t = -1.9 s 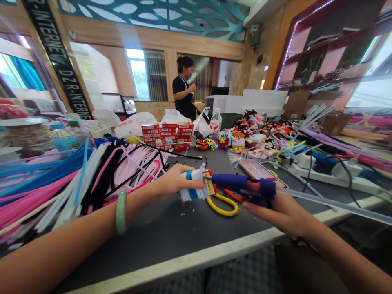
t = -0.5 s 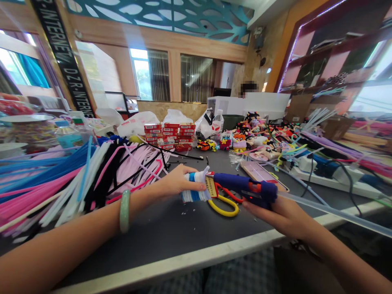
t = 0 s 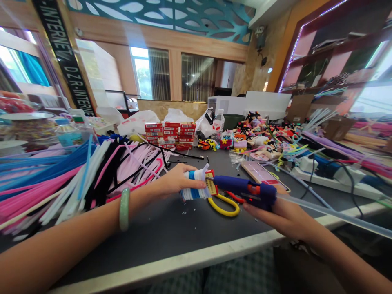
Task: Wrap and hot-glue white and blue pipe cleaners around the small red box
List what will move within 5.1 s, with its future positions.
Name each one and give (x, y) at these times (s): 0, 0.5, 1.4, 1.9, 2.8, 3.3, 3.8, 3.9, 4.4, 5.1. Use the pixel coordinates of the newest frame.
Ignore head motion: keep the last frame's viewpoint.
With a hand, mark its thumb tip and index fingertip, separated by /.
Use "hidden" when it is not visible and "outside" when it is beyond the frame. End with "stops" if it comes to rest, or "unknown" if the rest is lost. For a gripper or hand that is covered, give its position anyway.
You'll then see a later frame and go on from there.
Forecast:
small red box wrapped in white and blue pipe cleaners: (198, 185) (197, 183) (195, 181) (193, 176) (189, 175) (196, 182) (198, 190) (197, 190) (198, 195) (203, 200)
dark blue hot glue gun: (246, 189) (245, 192) (244, 195) (259, 171) (226, 157) stops
left hand: (209, 188)/(206, 184) (208, 185)/(204, 183) (205, 182)/(202, 178) (203, 178)/(196, 176) (199, 176)/(194, 175) (205, 187)/(197, 183) (206, 197)/(200, 190) (206, 199)/(200, 191) (207, 202)/(197, 195) (208, 210)/(204, 200)
right hand: (244, 206)/(245, 207) (242, 207)/(245, 213) (246, 210)/(245, 216) (255, 184)/(254, 186) (224, 162)/(227, 159) (215, 179)/(217, 173) (211, 180)/(207, 184) (214, 180)/(206, 185) (220, 181)/(209, 186) (218, 184)/(210, 190)

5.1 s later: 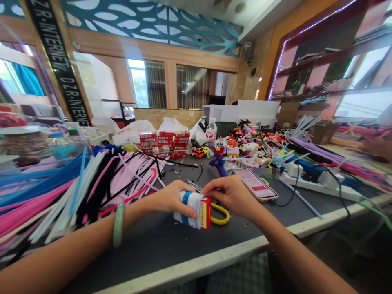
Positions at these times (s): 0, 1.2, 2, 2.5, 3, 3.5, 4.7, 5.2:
small red box wrapped in white and blue pipe cleaners: (194, 209) (189, 194) (190, 192) (191, 196) (192, 197) stops
left hand: (198, 219)/(196, 209) (193, 191)/(195, 192) (192, 192)/(192, 188) (190, 194)/(196, 189) (193, 194)/(198, 191) (197, 201)/(195, 193) (199, 207)/(199, 193) (196, 209)/(196, 193)
right hand: (208, 193)/(201, 199) (202, 199)/(194, 183) (196, 214)/(193, 178) (195, 220)/(193, 178) (197, 218)/(194, 180) (197, 217)/(193, 182) (198, 214)/(199, 191) (198, 210)/(198, 195)

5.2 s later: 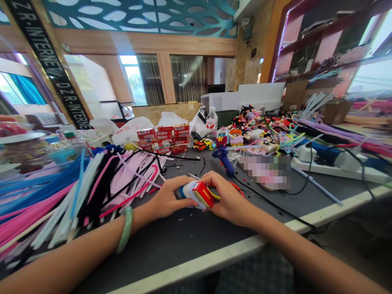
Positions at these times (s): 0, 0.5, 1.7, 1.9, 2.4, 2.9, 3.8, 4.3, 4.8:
left hand: (199, 205)/(199, 188) (199, 202)/(200, 186) (171, 163)/(176, 162) (169, 162)/(169, 163) (186, 178)/(185, 169) (191, 192)/(189, 189) (190, 204)/(190, 208) (193, 207)/(191, 214) (196, 211)/(193, 218)
right hand: (201, 206)/(200, 190) (201, 201)/(200, 191) (202, 198)/(200, 183) (202, 198)/(201, 184) (202, 199)/(199, 182) (209, 194)/(203, 174) (205, 195)/(206, 186) (204, 203)/(209, 190) (206, 209)/(209, 190)

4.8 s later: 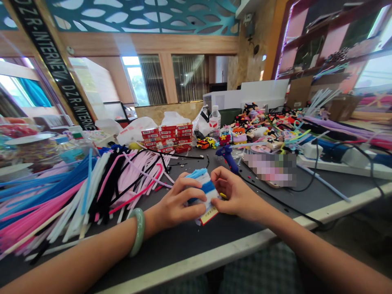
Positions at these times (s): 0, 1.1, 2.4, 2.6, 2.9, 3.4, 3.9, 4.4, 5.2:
small red box wrapped in white and blue pipe cleaners: (203, 195) (201, 184) (206, 186) (206, 185) (206, 186) (207, 186) (209, 187) (209, 189) (212, 191)
left hand: (202, 206)/(200, 214) (199, 189)/(206, 183) (215, 199)/(208, 184) (215, 199)/(208, 183) (216, 200)/(209, 184) (213, 201)/(210, 187) (212, 200)/(210, 187) (211, 198)/(211, 186) (214, 201)/(213, 186)
right hand: (212, 205)/(214, 186) (214, 181)/(216, 177) (209, 197)/(210, 180) (208, 197)/(209, 180) (208, 197)/(208, 181) (208, 196)/(209, 179) (210, 195)/(213, 174) (216, 193)/(214, 174) (215, 191)/(214, 175)

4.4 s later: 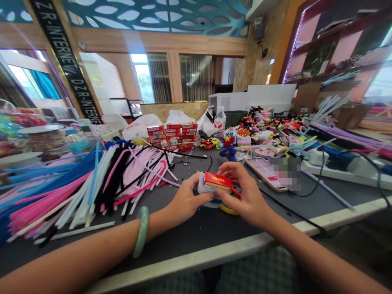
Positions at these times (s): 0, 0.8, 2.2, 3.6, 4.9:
left hand: (215, 196)/(215, 185) (218, 199)/(217, 185) (223, 199)/(219, 197) (221, 195)/(219, 192) (218, 190)/(218, 185)
right hand: (220, 191)/(219, 173) (219, 190)/(219, 174) (219, 190)/(217, 183) (222, 186)/(219, 181) (226, 180)/(223, 170)

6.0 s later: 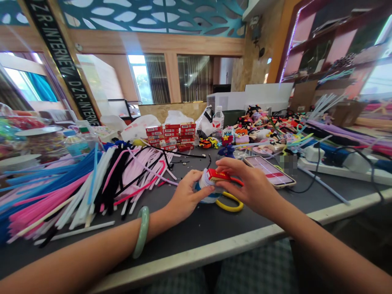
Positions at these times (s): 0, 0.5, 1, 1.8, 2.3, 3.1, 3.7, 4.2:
small red box wrapped in white and blue pipe cleaners: (212, 185) (212, 185) (212, 185) (212, 185) (211, 185) (210, 185) (209, 187) (204, 193)
right hand: (220, 184)/(213, 167) (221, 183)/(213, 169) (221, 179)/(213, 172) (225, 179)/(215, 171) (224, 180)/(215, 174) (224, 180)/(215, 178) (222, 181)/(214, 180) (220, 184)/(214, 183)

